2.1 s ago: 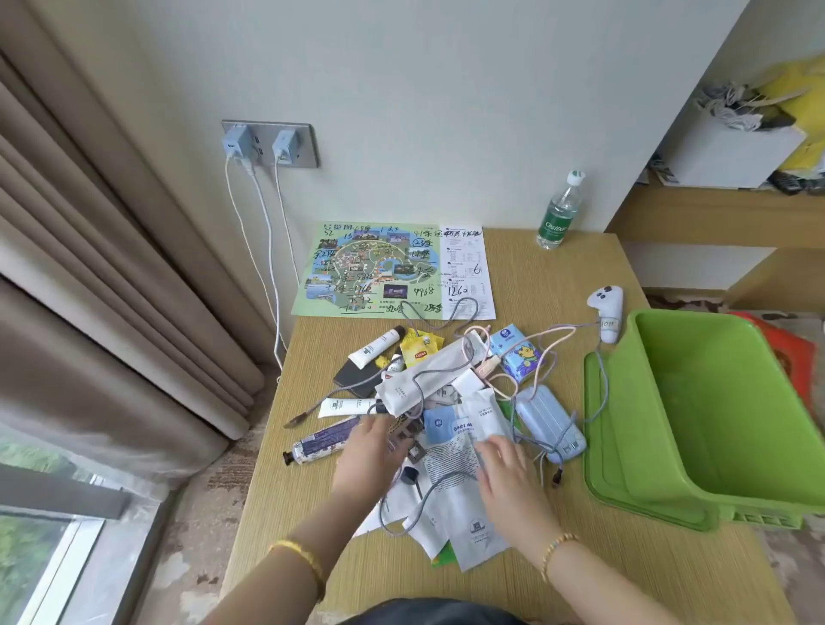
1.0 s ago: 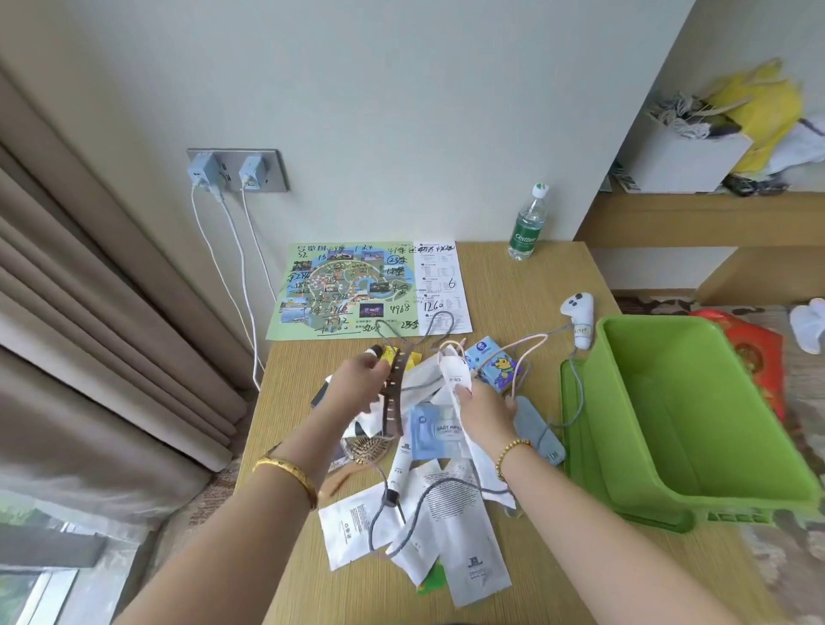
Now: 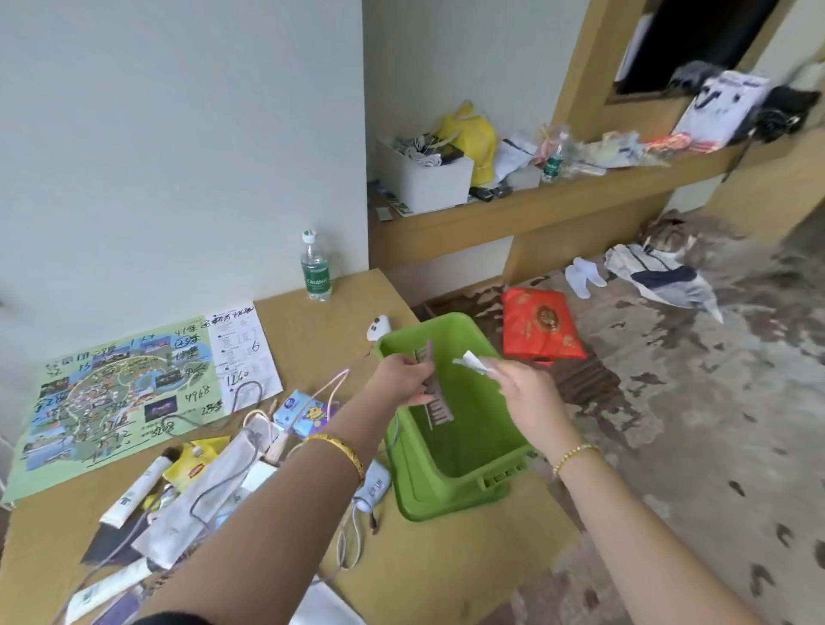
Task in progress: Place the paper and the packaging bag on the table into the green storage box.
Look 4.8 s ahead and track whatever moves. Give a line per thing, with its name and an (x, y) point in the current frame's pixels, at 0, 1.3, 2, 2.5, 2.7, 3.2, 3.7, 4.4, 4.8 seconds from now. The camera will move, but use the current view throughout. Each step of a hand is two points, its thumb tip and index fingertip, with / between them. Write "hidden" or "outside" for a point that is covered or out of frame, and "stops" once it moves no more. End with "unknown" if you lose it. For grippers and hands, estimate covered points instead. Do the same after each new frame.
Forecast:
long white amenity packet: (478, 366) (455, 435) stops
white packet with striped pattern: (329, 606) (329, 606) (328, 612) (230, 417) (298, 351) (433, 390) (439, 410) (447, 439) (447, 439)
blue and white wet wipe packet: (269, 521) (269, 521) (270, 525) (294, 361) (369, 326) (481, 382) (465, 424) stops
long white amenity packet: outside outside outside outside outside outside outside (272, 615) (268, 598)
left hand: (434, 361)/(425, 371) (266, 552)/(252, 521) (287, 567)/(270, 563) (167, 411)/(161, 418) (253, 356)/(247, 359) (424, 397)/(441, 396) (317, 423)/(327, 411) (227, 615)/(224, 580) (233, 594)/(229, 580)
right hand: (504, 374)/(479, 355) (308, 492)/(300, 480) (297, 487)/(285, 483) (306, 374)/(311, 379) (386, 334)/(383, 337) (509, 377)/(505, 375) (424, 370)/(414, 357) (313, 554)/(262, 530) (305, 547)/(292, 548)

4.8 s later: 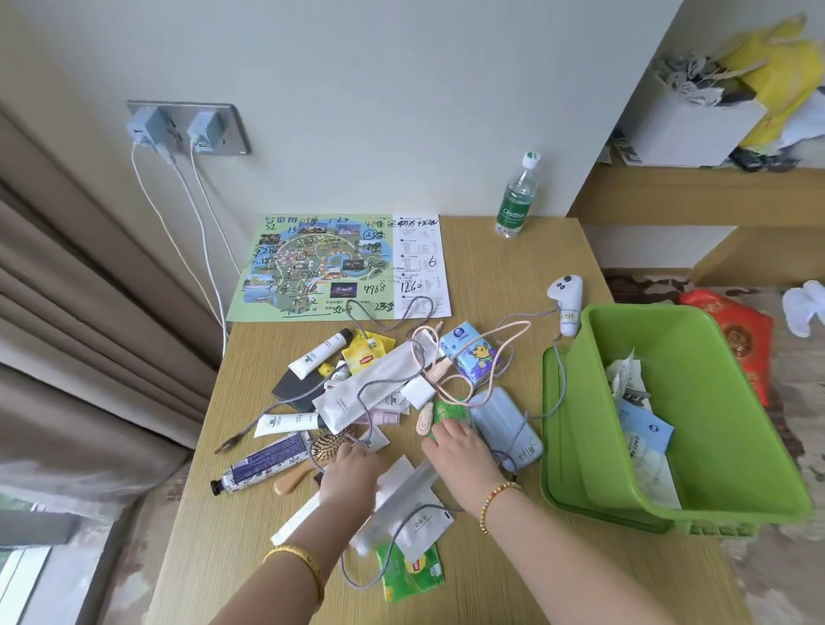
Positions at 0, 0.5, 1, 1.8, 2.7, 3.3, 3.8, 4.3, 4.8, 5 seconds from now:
long white amenity packet: (402, 499) (477, 368) (489, 367) (738, 399) (648, 420) stops
small white amenity packet: (415, 513) (406, 502) (420, 449) (685, 392) (636, 435) hidden hidden hidden hidden hidden
white tube with black cap: (373, 441) (373, 441) (373, 441) (373, 441) (373, 441) (380, 458) (393, 449) (452, 351) (675, 430) hidden
green tea bag sachet: (450, 414) (450, 414) (450, 414) (450, 414) (450, 414) (439, 435) (429, 455) (499, 324) (677, 423) (679, 453)
left hand: (373, 477)/(370, 463) (394, 495)/(403, 443) (408, 436)/(407, 428) (663, 388)/(658, 363) (362, 449)/(365, 429) (373, 463)/(373, 432) (397, 456)/(382, 441) (450, 345)/(442, 333) (657, 392)/(662, 369) (577, 375)/(604, 368)
right hand: (446, 475)/(436, 470) (484, 404)/(480, 396) (487, 396)/(485, 402) (774, 439)/(770, 422) (454, 447)/(429, 433) (450, 445)/(435, 419) (444, 460)/(444, 430) (511, 333)/(509, 333) (704, 424)/(694, 402) (656, 400)/(641, 379)

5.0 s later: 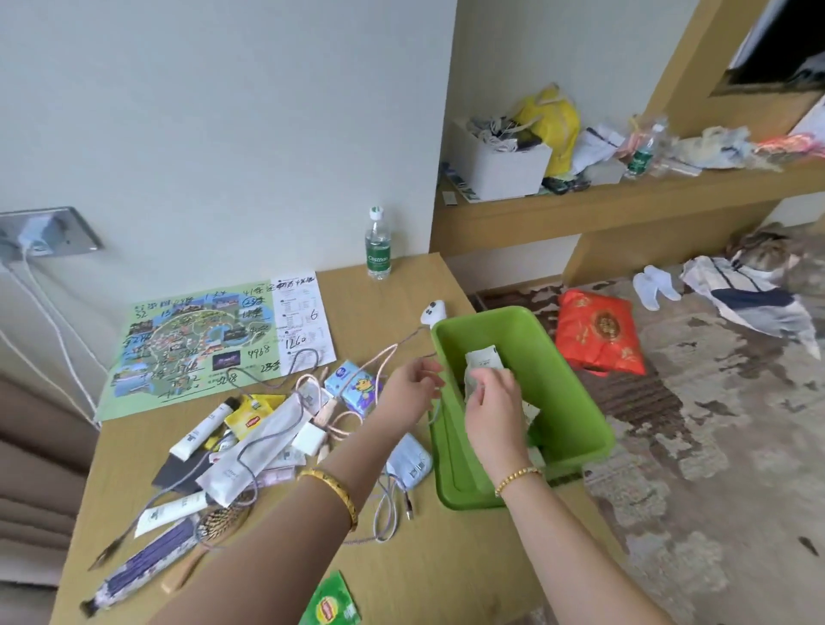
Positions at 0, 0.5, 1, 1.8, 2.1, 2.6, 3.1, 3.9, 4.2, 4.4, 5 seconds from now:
green Lipton tea bag sachet: (330, 606) (330, 606) outside (316, 425) (419, 376) (538, 361) (523, 388) stops
white square amenity packet: (228, 620) (228, 620) outside (224, 451) (347, 348) (490, 352) (549, 429) stops
purple and silver tube: (144, 564) (144, 564) (144, 564) (144, 564) (144, 564) (144, 564) (144, 564) (167, 558) (178, 554) (181, 563) (134, 535)
wooden hairbrush: (210, 536) (210, 536) (210, 536) (210, 536) (210, 536) (210, 536) (210, 536) (210, 536) (219, 569) (220, 571) (254, 536)
left hand: (420, 384)/(440, 372) (234, 545)/(246, 528) outside/(203, 586) (192, 446)/(189, 461) (334, 341)/(325, 340) (482, 349)/(467, 333) (354, 370)/(359, 356) (135, 588)/(139, 546) (144, 586)/(151, 537) (157, 599)/(145, 557) (131, 537)/(134, 540)
right hand: (482, 388)/(471, 374) (292, 573)/(292, 554) outside/(304, 579) (323, 445)/(322, 409) (427, 378)/(438, 346) (561, 366)/(572, 346) (440, 373)/(431, 353) (208, 552)/(203, 547) (213, 554)/(211, 531) (233, 553)/(214, 539) (219, 551)/(217, 537)

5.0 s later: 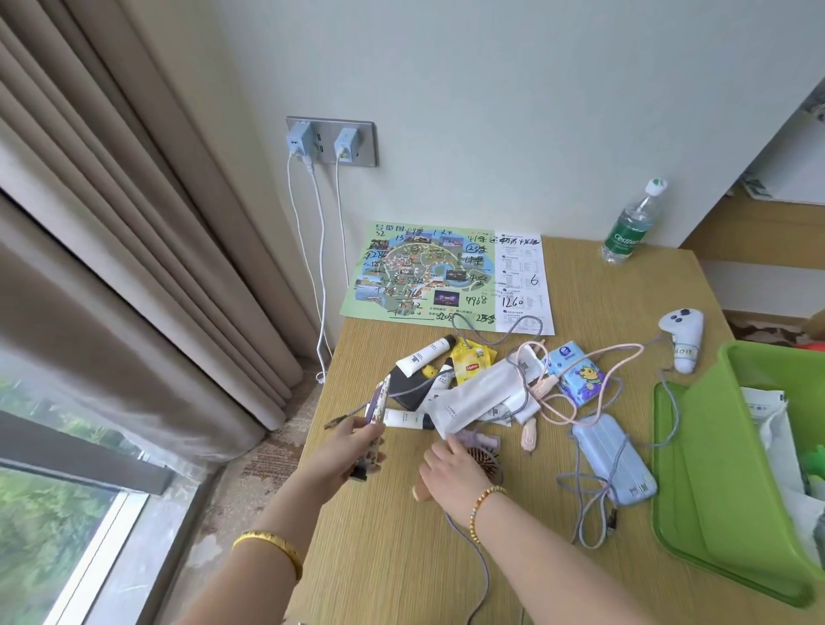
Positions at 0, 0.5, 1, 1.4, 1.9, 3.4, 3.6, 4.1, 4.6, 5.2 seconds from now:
purple and silver tube: (374, 423) (451, 329) (781, 437) (767, 493) (785, 512) stops
wooden hairbrush: (462, 472) (525, 354) outside outside outside stops
long white amenity packet: (482, 392) (482, 392) (482, 392) (482, 392) (482, 392) (483, 320) (508, 324) (668, 281) outside (781, 479)
small pink spray bottle: (480, 441) (480, 441) (480, 441) (480, 441) hidden (549, 389) (586, 385) (745, 358) outside outside
left hand: (386, 427)/(379, 428) (455, 341)/(455, 330) outside outside (545, 384)/(559, 373) (442, 284)/(441, 309) (490, 266)/(477, 283) (601, 281)/(602, 283) outside (806, 468)/(801, 434)
right hand: (436, 471)/(431, 456) (546, 343)/(533, 367) outside outside (669, 399)/(655, 375) (557, 369)/(558, 368) (580, 358)/(580, 360) (741, 342)/(752, 345) outside outside

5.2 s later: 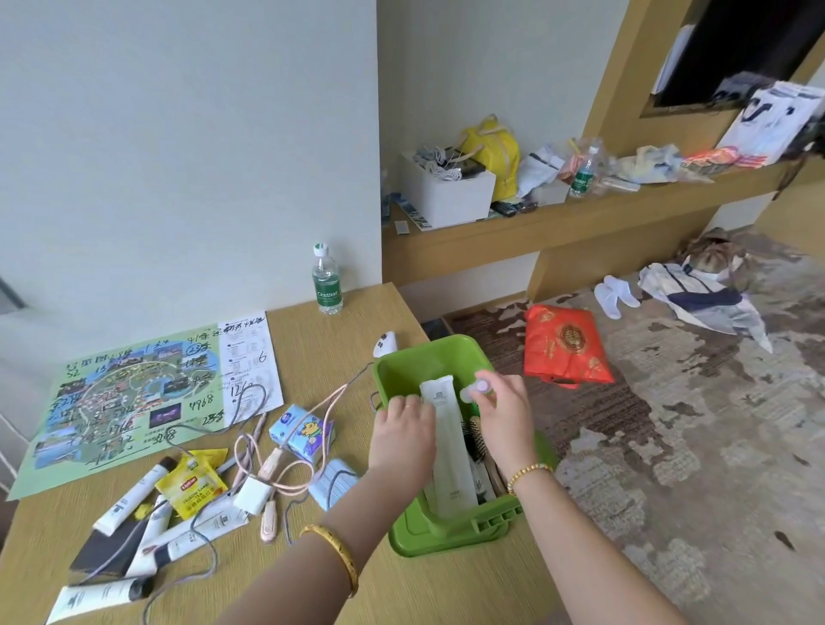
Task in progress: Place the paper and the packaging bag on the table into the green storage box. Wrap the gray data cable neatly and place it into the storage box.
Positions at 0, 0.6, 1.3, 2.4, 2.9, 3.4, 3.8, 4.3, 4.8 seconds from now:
small pink spray bottle: (476, 390) (464, 409) hidden hidden hidden hidden hidden hidden hidden
gray braided data cable: (210, 554) (210, 554) (210, 554) (221, 574) (213, 551) (161, 579) (170, 565) (211, 521) (193, 459)
left hand: (428, 438)/(420, 414) (423, 391)/(420, 393) (351, 438)/(358, 430) (222, 527)/(231, 517) (206, 545)/(220, 542) (138, 567)/(164, 559) (147, 565)/(171, 543) (179, 539)/(192, 512) (177, 487)/(199, 472)
right hand: (479, 392)/(471, 378) (463, 405)/(449, 401) (443, 425)/(430, 423) (314, 524)/(306, 524) (307, 487)/(352, 448) (304, 487)/(292, 485) (288, 488)/(281, 475) (235, 455)/(249, 449) (208, 421)/(196, 421)

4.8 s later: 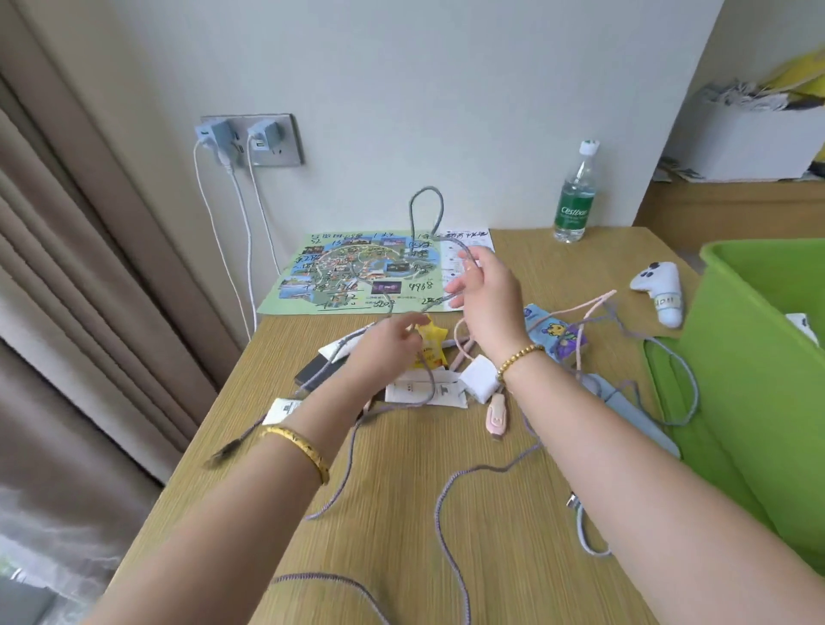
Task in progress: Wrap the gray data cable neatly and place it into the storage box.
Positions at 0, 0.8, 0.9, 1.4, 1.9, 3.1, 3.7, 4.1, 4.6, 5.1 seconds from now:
gray braided data cable: (436, 304) (448, 350) (451, 341) (421, 393) (451, 340) (405, 347) (417, 352) (374, 381) (383, 370) (347, 405)
left hand: (410, 332)/(431, 328) (351, 316)/(350, 335) (357, 328)/(353, 347) (401, 334)/(403, 356) (421, 376)/(407, 369) (357, 329)/(348, 380) (347, 333)/(353, 370) (286, 320)/(312, 369) (290, 322)/(338, 304) (253, 316)/(283, 288)
right hand: (470, 258)/(453, 258) (515, 380)/(487, 390) (525, 368)/(499, 374) (451, 399)/(456, 329) (486, 345)/(463, 366) (477, 354)/(464, 360) (499, 352)/(489, 374) (441, 387)/(453, 407) (449, 383)/(456, 404) (408, 401)/(406, 428)

